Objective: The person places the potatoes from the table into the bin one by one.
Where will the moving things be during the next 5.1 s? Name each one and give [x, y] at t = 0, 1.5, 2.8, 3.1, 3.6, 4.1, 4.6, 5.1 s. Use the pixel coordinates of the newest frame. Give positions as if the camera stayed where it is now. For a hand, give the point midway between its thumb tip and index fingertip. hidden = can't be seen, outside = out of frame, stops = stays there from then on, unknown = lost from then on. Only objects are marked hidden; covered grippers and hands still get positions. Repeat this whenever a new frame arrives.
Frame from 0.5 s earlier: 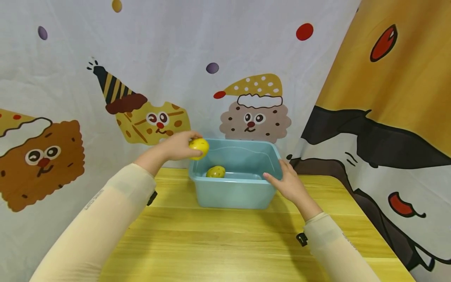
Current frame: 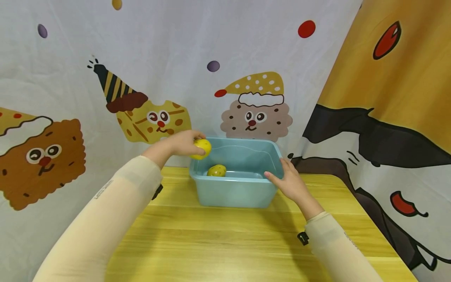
yellow potato: [202, 148] [208, 152] [206, 158] [207, 174] hidden hidden hidden hidden
left hand: [206, 145] [215, 149] [215, 155] [215, 153] [216, 153] [216, 154] [217, 158] [216, 160]

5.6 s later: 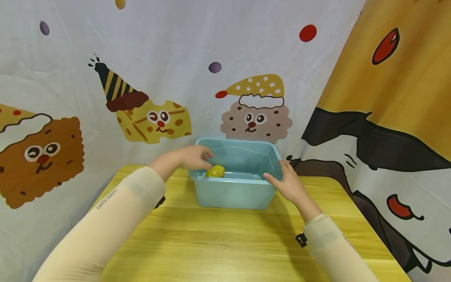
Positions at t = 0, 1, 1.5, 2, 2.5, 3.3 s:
left hand: [213, 163] [209, 165] [204, 167] [199, 167] [194, 168] [190, 171]

